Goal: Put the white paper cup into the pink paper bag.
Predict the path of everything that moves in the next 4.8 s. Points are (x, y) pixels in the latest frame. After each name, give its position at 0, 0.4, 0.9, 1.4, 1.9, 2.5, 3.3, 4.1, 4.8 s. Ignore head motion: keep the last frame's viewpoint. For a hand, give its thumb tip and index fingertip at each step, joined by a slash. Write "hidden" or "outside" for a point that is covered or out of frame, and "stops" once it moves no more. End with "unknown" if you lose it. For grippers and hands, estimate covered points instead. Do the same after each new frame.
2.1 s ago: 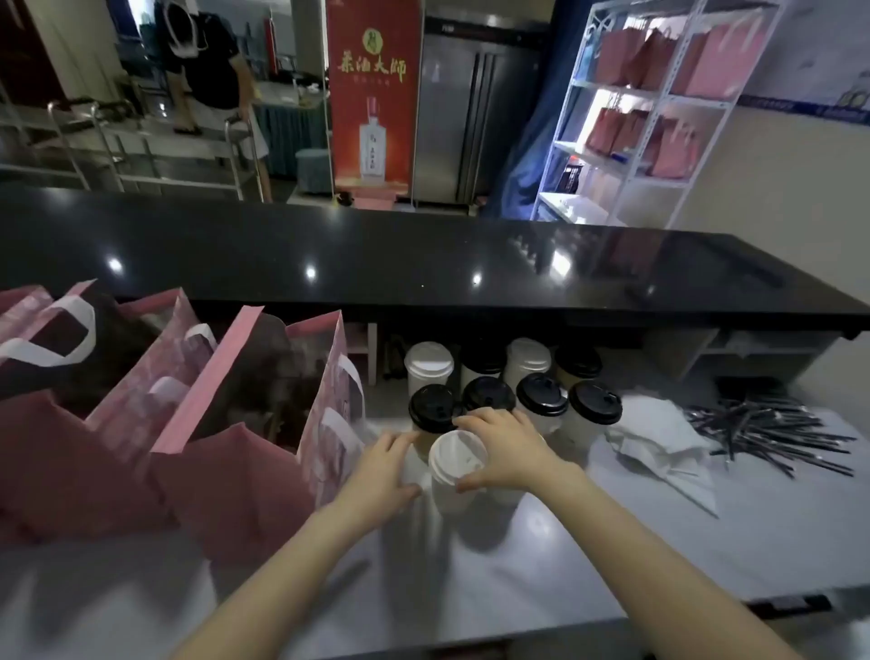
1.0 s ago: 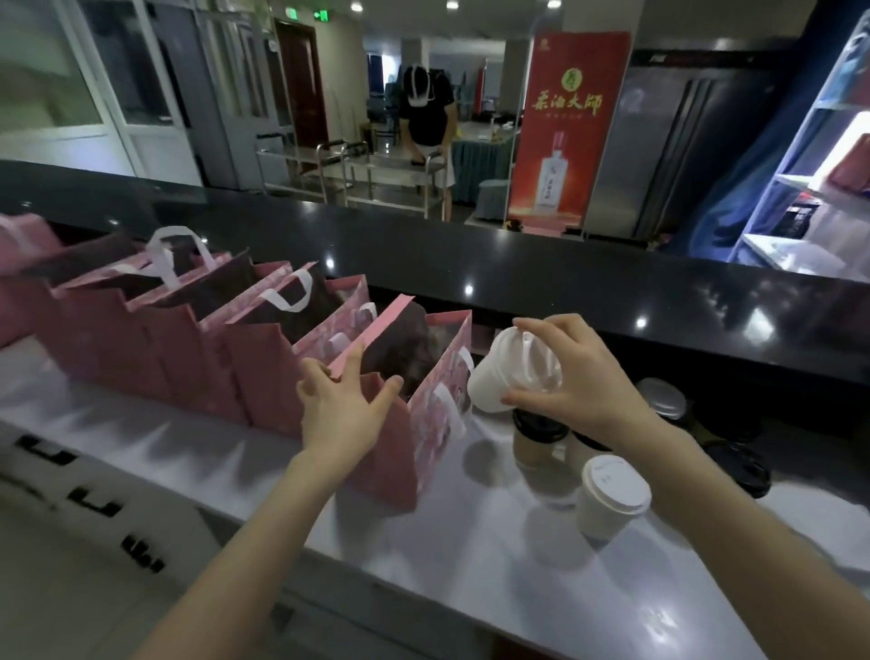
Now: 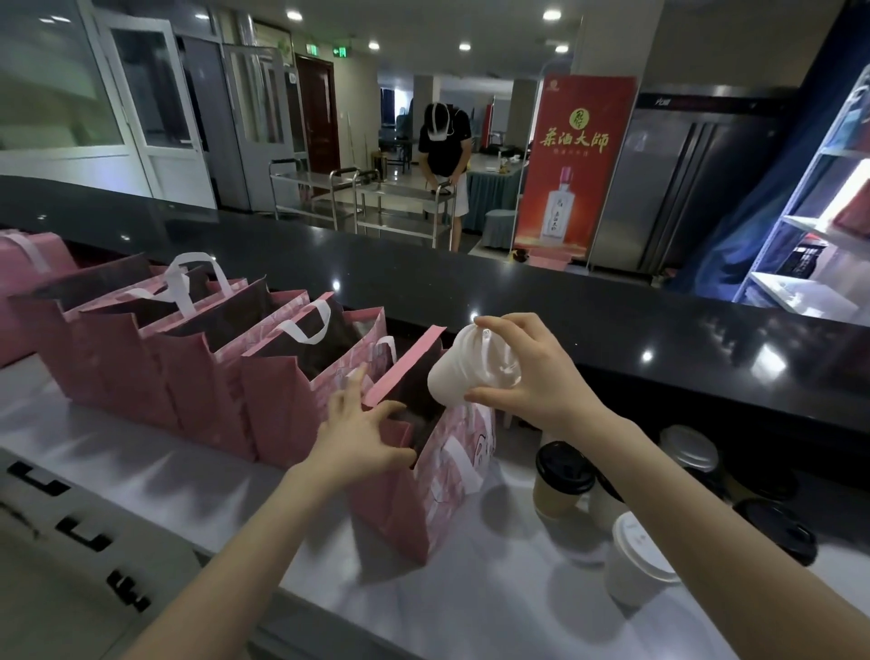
white paper cup with white lid: (472, 366) (451, 383) (461, 440) (424, 483) (406, 459) (390, 461) (391, 467) (424, 467) (424, 467)
white paper cup with white lid: (640, 559) (640, 559) (640, 559) (640, 559) (640, 559) (640, 559) (640, 559) (637, 558) (502, 437)
pink bag with white handles: (421, 446) (427, 447) (438, 461) (449, 469) (445, 455) (435, 449) (438, 448) (456, 469) (442, 473)
left hand: (411, 458)/(409, 409) (404, 469)/(384, 369) (400, 492)/(405, 377) (376, 503)/(399, 394) (371, 491)/(390, 378) (348, 476)/(371, 367) (368, 469)/(380, 366) (432, 522)/(431, 389) (428, 528)/(429, 385)
right hand: (466, 395)/(475, 316) (448, 413)/(450, 333) (452, 479)/(453, 399) (429, 510)/(419, 440) (414, 475)/(397, 419) (394, 481)/(381, 423) (389, 474)/(381, 423) (623, 570)/(640, 511) (501, 477)/(493, 388)

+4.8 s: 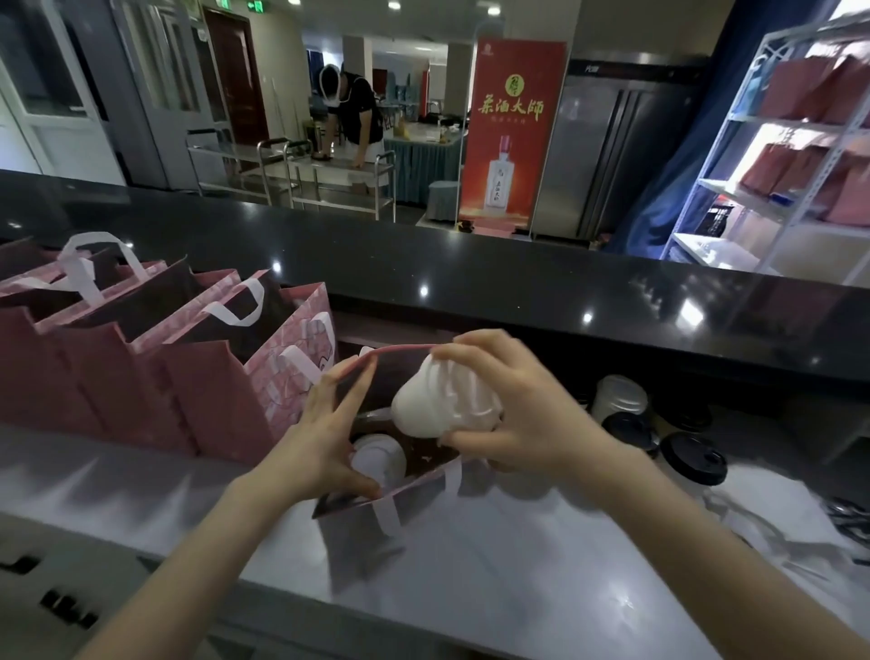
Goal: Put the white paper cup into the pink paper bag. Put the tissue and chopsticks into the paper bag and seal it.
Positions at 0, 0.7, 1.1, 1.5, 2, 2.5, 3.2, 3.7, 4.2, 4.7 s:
white paper cup with white lid: (446, 399) (416, 426) (413, 421) (411, 420) (413, 399) stops
pink bag with white handles: (394, 442) (394, 422) (389, 408) (382, 396) (364, 395) (364, 407) (408, 420) (523, 420) hidden hidden
white tissue: (775, 504) (775, 504) (775, 504) (775, 504) (775, 504) (775, 504) (775, 504) (775, 504) (775, 504) (824, 484)
left hand: (382, 497)/(372, 356) (368, 485)/(357, 346) (359, 473)/(349, 336) (358, 457)/(350, 329) (368, 413)/(328, 310) (344, 384)/(323, 319) (414, 373)/(413, 345) (755, 482)/(767, 463) (794, 547)/(780, 513) (820, 491)/(829, 491)
right hand: (448, 437)/(434, 352) (430, 443)/(402, 397) (426, 428)/(404, 396) (423, 422)/(399, 389) (390, 404)/(397, 392) (442, 382)/(437, 386) (490, 388)/(478, 368) (783, 479)/(769, 463) (817, 550)/(792, 500) (842, 516)/(841, 498)

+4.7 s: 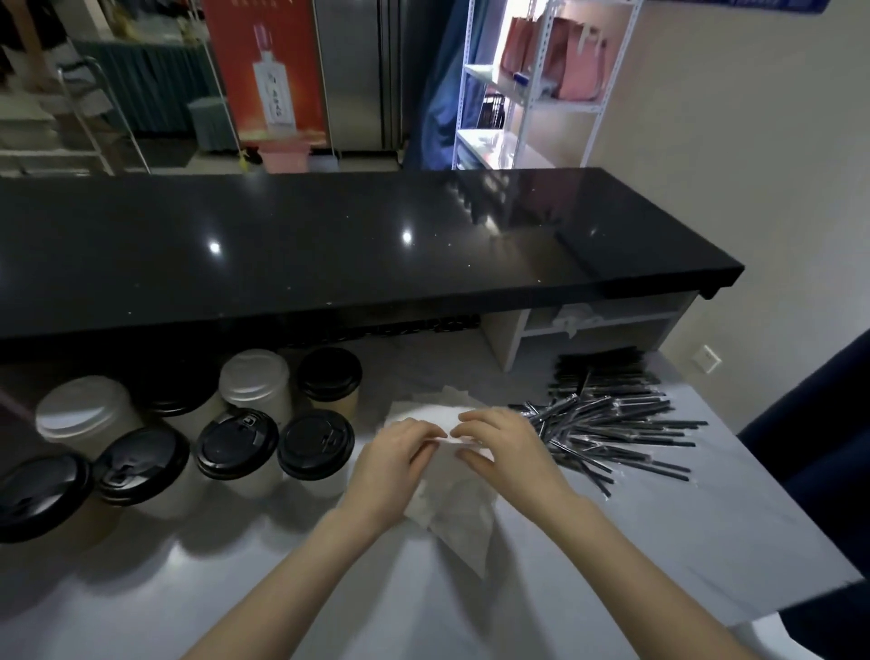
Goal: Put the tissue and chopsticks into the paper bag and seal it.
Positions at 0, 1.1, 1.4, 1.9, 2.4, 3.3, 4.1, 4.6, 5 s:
white tissue: (442, 429) outside outside outside outside outside stops
left hand: (433, 441)/(442, 437) outside outside outside outside outside (479, 453)/(481, 433) (515, 430)/(517, 416) (512, 422)/(518, 415)
right hand: (461, 458)/(459, 438) outside outside outside outside outside (538, 458)/(528, 434) (559, 429)/(541, 399) (557, 437)/(556, 429)

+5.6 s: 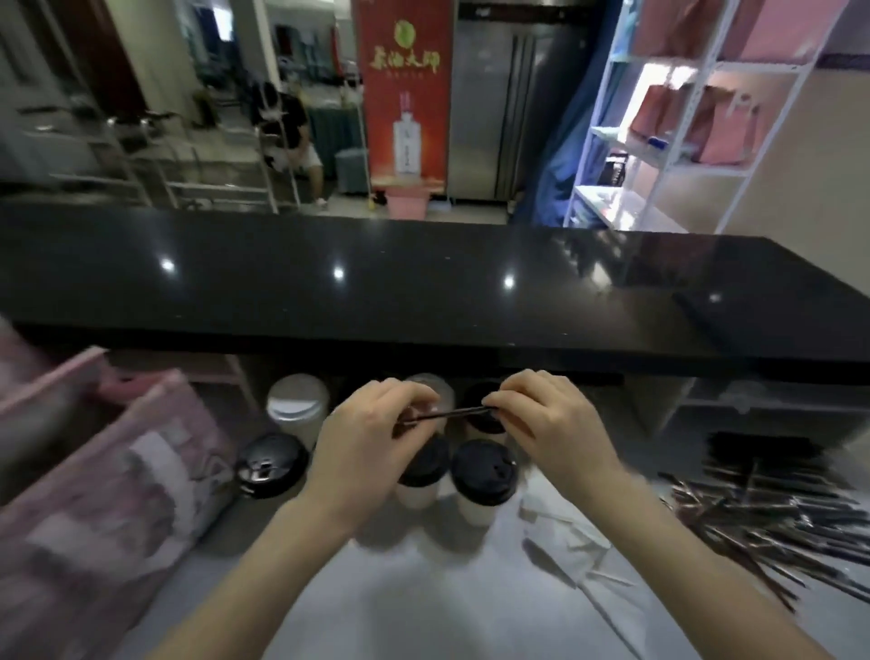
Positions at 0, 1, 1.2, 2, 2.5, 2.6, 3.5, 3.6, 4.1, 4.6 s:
pink bag with white handles: (102, 504) (68, 524) (46, 532) (65, 524) (81, 523) (81, 529) (97, 529) stops
wrapped black chopsticks: (451, 412) outside (5, 521) hidden hidden hidden hidden hidden hidden hidden
left hand: (434, 427)/(434, 402) outside outside outside outside outside outside outside outside outside
right hand: (499, 409)/(495, 398) outside (47, 469)/(37, 475) (92, 479)/(105, 449) (69, 467)/(86, 456) (79, 454)/(88, 446) (116, 464)/(117, 455) (127, 452)/(116, 452) (145, 438)/(129, 439) (88, 453)/(93, 450)

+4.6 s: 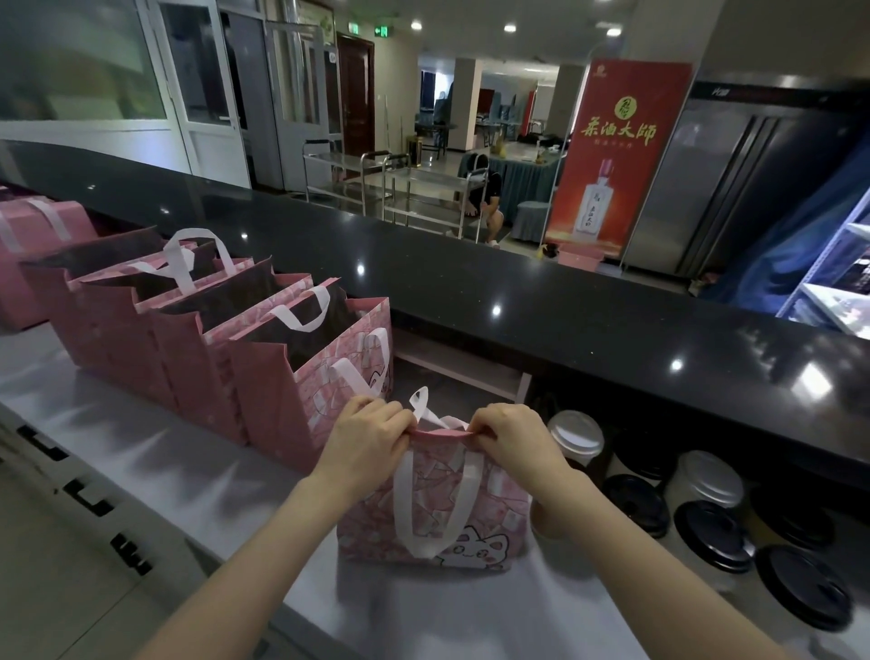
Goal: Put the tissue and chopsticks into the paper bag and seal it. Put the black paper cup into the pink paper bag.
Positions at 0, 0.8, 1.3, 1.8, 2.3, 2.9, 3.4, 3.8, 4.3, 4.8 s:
pink bag with white handles: (435, 493) (440, 495) (431, 484) (427, 486) (430, 427) (618, 316) (745, 357) (758, 339) (774, 329) (785, 324)
left hand: (405, 438)/(409, 435) (365, 428)/(374, 412) (369, 462)/(365, 449) (355, 566)/(349, 475) (356, 504)/(336, 413) (611, 359)/(625, 270) (769, 404)/(792, 336) (789, 378)/(802, 316) (800, 376)/(809, 311) (532, 386)/(536, 350)
right hand: (471, 430)/(469, 428) (507, 441)/(499, 423) (473, 428)/(485, 385) (391, 594)/(424, 496) (407, 516)/(441, 435) (681, 386)/(735, 295) (844, 424)/outside (853, 405)/outside (867, 392)/outside (579, 388)/(575, 351)

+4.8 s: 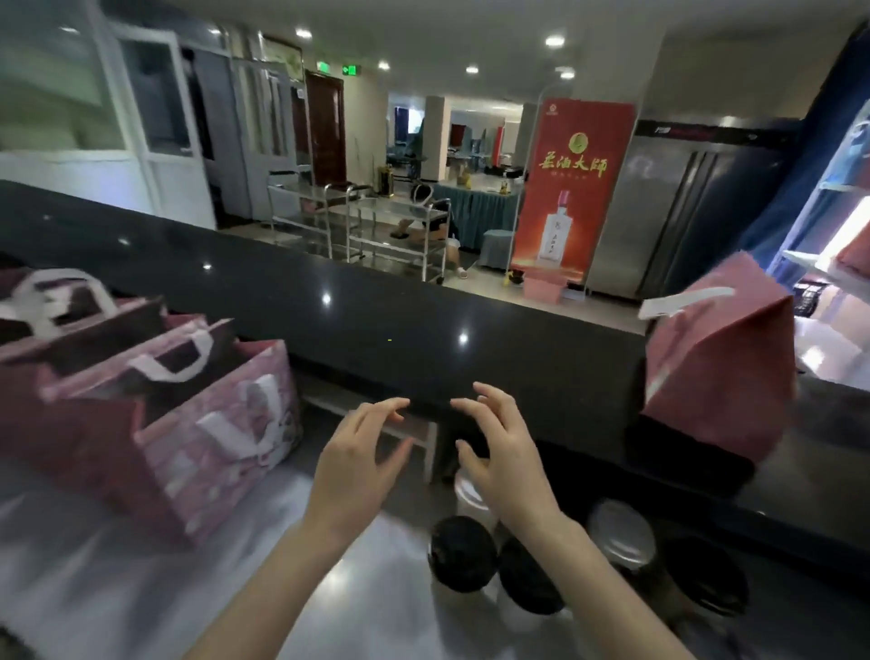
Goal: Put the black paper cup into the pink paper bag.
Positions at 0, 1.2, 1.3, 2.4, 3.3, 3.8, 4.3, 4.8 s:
pink bag with white handles: (177, 429) (236, 459) (257, 470) (344, 506) (318, 503) (325, 510) (290, 503) (310, 516)
brown paper cup with black lid: (462, 561) (462, 561) (462, 561) (451, 554) (408, 494) (311, 519) (309, 521) (271, 551)
left hand: (407, 444)/(408, 403) (191, 457)/(180, 409) (205, 483)/(199, 442) (291, 533)/(260, 436) (276, 554)/(258, 432) (263, 571)/(254, 432) (227, 565)/(199, 412) (213, 577)/(220, 426)
right hand: (460, 445)/(454, 403) (242, 494)/(239, 475) (267, 521)/(262, 501) (437, 589)/(440, 515) (403, 552)/(396, 443) (305, 567)/(287, 477) (307, 554)/(278, 475) (282, 561)/(256, 502)

